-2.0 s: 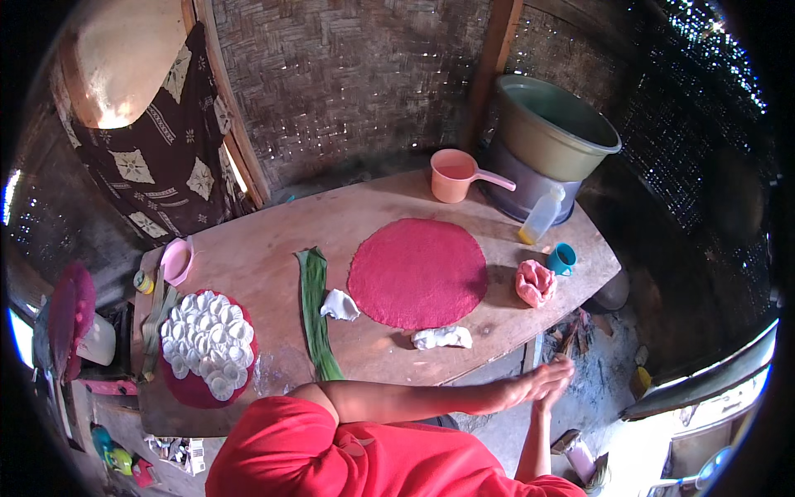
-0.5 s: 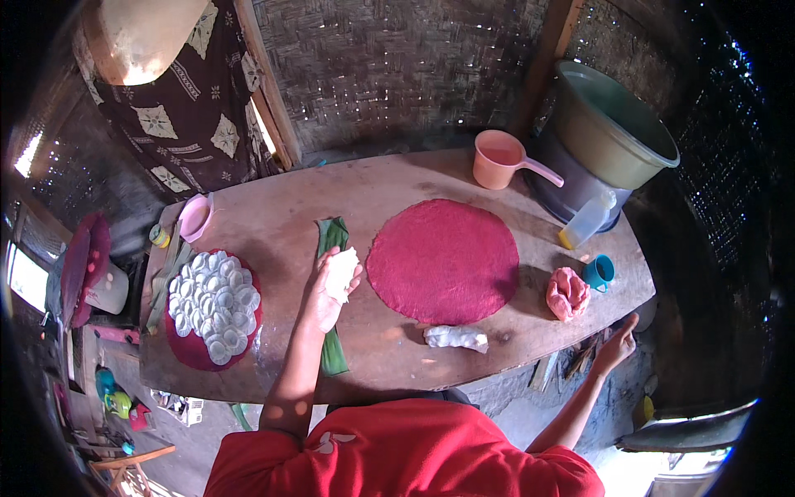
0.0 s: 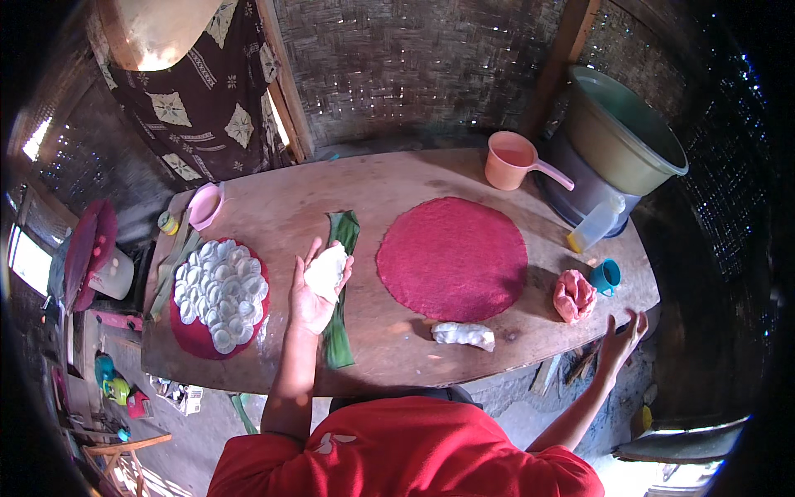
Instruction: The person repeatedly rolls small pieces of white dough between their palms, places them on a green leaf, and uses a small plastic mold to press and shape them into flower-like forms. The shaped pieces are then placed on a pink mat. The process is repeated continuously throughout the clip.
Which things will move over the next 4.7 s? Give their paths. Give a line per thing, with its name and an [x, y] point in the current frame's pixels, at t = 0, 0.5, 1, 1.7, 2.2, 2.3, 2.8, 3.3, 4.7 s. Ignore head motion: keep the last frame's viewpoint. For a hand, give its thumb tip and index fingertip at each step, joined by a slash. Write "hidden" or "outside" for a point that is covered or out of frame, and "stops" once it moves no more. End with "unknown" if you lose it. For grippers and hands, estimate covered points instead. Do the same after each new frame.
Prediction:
white dough lump: [325, 272] [315, 290] [382, 313] hidden hidden hidden [296, 368] [255, 369] [347, 276]
clear plastic sheet: [266, 340] [266, 340] [266, 340] [266, 340] [266, 340] [266, 340] [266, 340] [293, 346] [338, 271]
long green leaf: [340, 296] [340, 296] [340, 296] [340, 296] [340, 296] [340, 296] [340, 296] [340, 296] [296, 262]
left hand: [289, 256]/[323, 247] [288, 260]/[313, 269] [371, 272]/[381, 243] [295, 294]/[316, 243] [288, 302]/[300, 258] [298, 307]/[309, 264] [327, 320]/[338, 304] [260, 332]/[270, 325] [378, 335]/[372, 315]
right hand: [630, 312]/[625, 317] [627, 312]/[628, 308] [432, 288]/[443, 232] [297, 351]/[275, 272] [280, 358]/[260, 275] [281, 357]/[261, 277] [319, 389]/[275, 306] [319, 331]/[332, 311] [353, 274]/[353, 254]

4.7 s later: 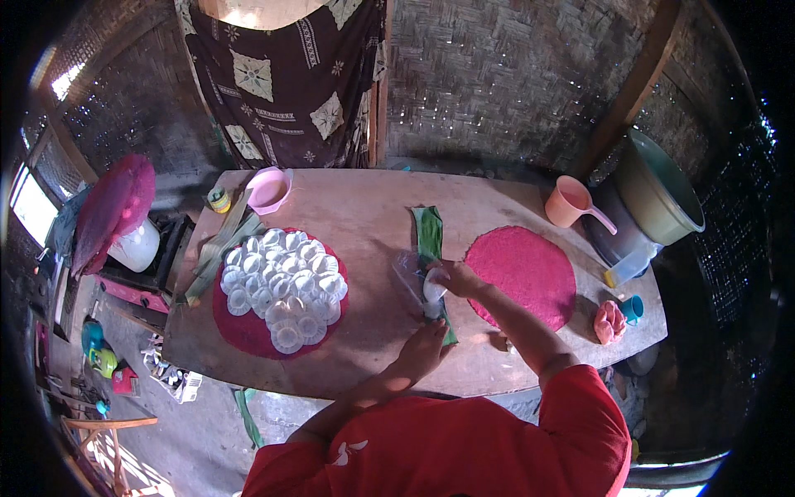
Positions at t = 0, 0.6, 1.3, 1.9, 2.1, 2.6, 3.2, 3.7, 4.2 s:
white dough lump: [434, 286] [433, 266] [435, 272] [439, 259] [439, 240] [435, 250] [446, 279] [429, 287] [441, 284]
clear plastic sheet: [417, 281] [415, 271] [413, 275] [421, 264] [454, 261] [428, 258] [404, 336] hidden hidden
left hand: [451, 345]/[446, 326] [456, 354]/[442, 332] [452, 352]/[442, 330] [453, 356]/[442, 335] [451, 355]/[442, 334] [398, 266]/[381, 252] [398, 267]/[422, 270] [419, 289]/[418, 284] [376, 274]/[387, 271]
right hand: [430, 285]/[429, 266] [427, 285]/[439, 246] [425, 279]/[431, 251] [426, 270]/[428, 244] [423, 245]/[427, 223] [419, 248]/[423, 229] [462, 251]/[456, 250] [443, 264]/[434, 266] [435, 279]/[434, 269]

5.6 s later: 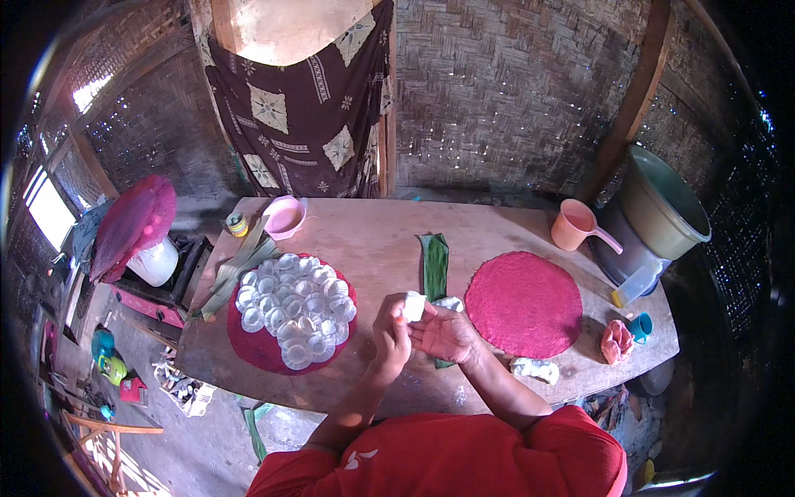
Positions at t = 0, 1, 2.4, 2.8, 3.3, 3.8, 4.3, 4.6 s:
ridged white dough flower: [414, 307] [413, 315] [420, 321] [427, 312] [430, 312] [432, 313] [434, 318] [444, 315]
left hand: [396, 311]/[411, 301] [399, 303]/[414, 311] [424, 328]/[418, 287] [423, 322]/[424, 309] [419, 315]/[419, 306] [421, 309]/[426, 308] [415, 306]/[428, 309] [403, 298]/[421, 294]
right hand: [427, 304]/[408, 305] [431, 320]/[426, 305] [434, 327]/[433, 303] [436, 321]/[437, 310] [438, 312]/[438, 305] [439, 314]/[440, 305] [442, 310]/[439, 303] [456, 302]/[453, 300]

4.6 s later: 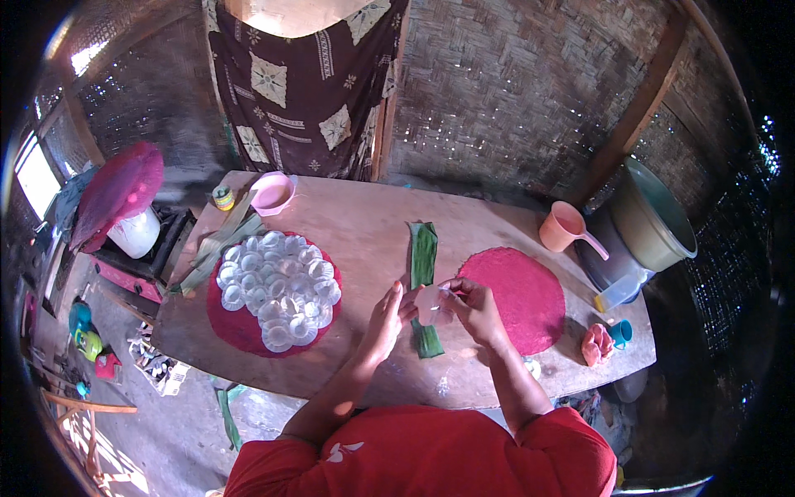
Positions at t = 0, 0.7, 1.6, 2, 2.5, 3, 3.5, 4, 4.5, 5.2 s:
white dough lump: [434, 302] [434, 302] [431, 301] [419, 314] [403, 333] [385, 352] [367, 320] [391, 336] [424, 301] [416, 297]
ridged white dough flower: [434, 304] [473, 289] stops
clear plastic sheet: hidden [416, 348] [416, 348] hidden hidden hidden [434, 311] [372, 332] [405, 293] [396, 298]
long green leaf: [422, 280] [422, 280] [422, 280] [422, 280] [422, 280] [422, 280] [422, 280] [422, 280] [421, 280] [411, 260]
left hand: [392, 284]/[409, 281] [410, 318]/[420, 318] [400, 320]/[392, 295] [367, 297]/[405, 285] [366, 330]/[399, 365] [383, 313]/[399, 322] [345, 293]/[373, 277] [375, 308]/[394, 296] [431, 367]/[430, 341] [433, 376]/[422, 349]
right hand: [446, 292]/[442, 289] [484, 281]/[481, 279] [423, 305]/[433, 292] [364, 358]/[375, 315] [384, 454]/[337, 418] [408, 316]/[386, 294] [437, 305]/[432, 291] [390, 340]/[400, 317] [421, 298]/[424, 291] [410, 318]/[418, 280]

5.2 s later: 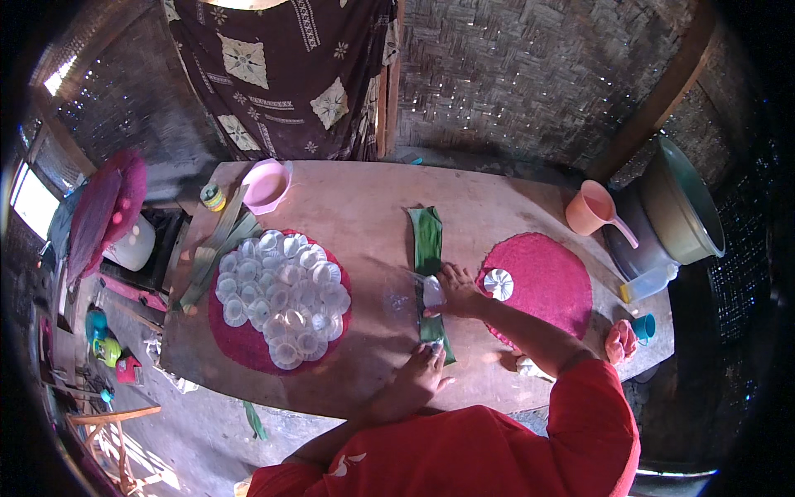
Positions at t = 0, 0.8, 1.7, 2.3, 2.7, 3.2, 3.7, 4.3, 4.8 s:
white dough lump: [434, 293] [427, 272] [440, 286] hidden hidden hidden hidden [435, 292] [435, 292]
clear plastic sheet: [411, 293] [412, 279] [424, 373] stops
left hand: [453, 380]/[441, 351] [398, 285]/[368, 258] [413, 303]/[412, 297] [415, 299]/[411, 289] [422, 309]/[419, 295] [420, 310]/[428, 297] [423, 317]/[412, 289] [434, 332]/[438, 316] [427, 329]/[431, 314]
right hand: [428, 316]/[435, 271] [419, 282]/[420, 265] [436, 289]/[439, 277] [430, 297]/[428, 289] [439, 314]/[430, 297] [453, 311]/[439, 297] [452, 321]/[448, 310] [518, 294]/[504, 276] [513, 299]/[502, 281]

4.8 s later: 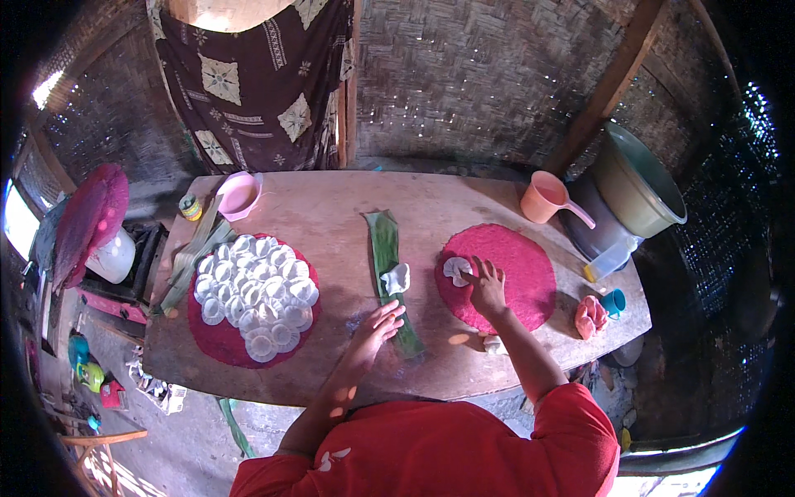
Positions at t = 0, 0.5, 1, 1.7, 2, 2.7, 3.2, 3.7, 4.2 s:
ridged white dough flower: [457, 271] [486, 253] [391, 302] [375, 308] [379, 314] [353, 315] [314, 320] [240, 311] [230, 320]
left hand: [393, 315]/[396, 303] [383, 311]/[391, 300] [350, 290]/[392, 294] [378, 319]/[380, 307] [383, 322]/[380, 306] [351, 323]/[343, 313] [303, 326]/[309, 315] [233, 373]/[228, 367] [240, 371]/[236, 367]
right hand: [477, 287]/[463, 272] [483, 267]/[475, 258] [420, 318]/[395, 299] [409, 324]/[384, 312] [396, 323]/[394, 280] [358, 323]/[349, 280] [328, 321]/[307, 284] [243, 310]/[219, 278] [228, 312]/[200, 296]

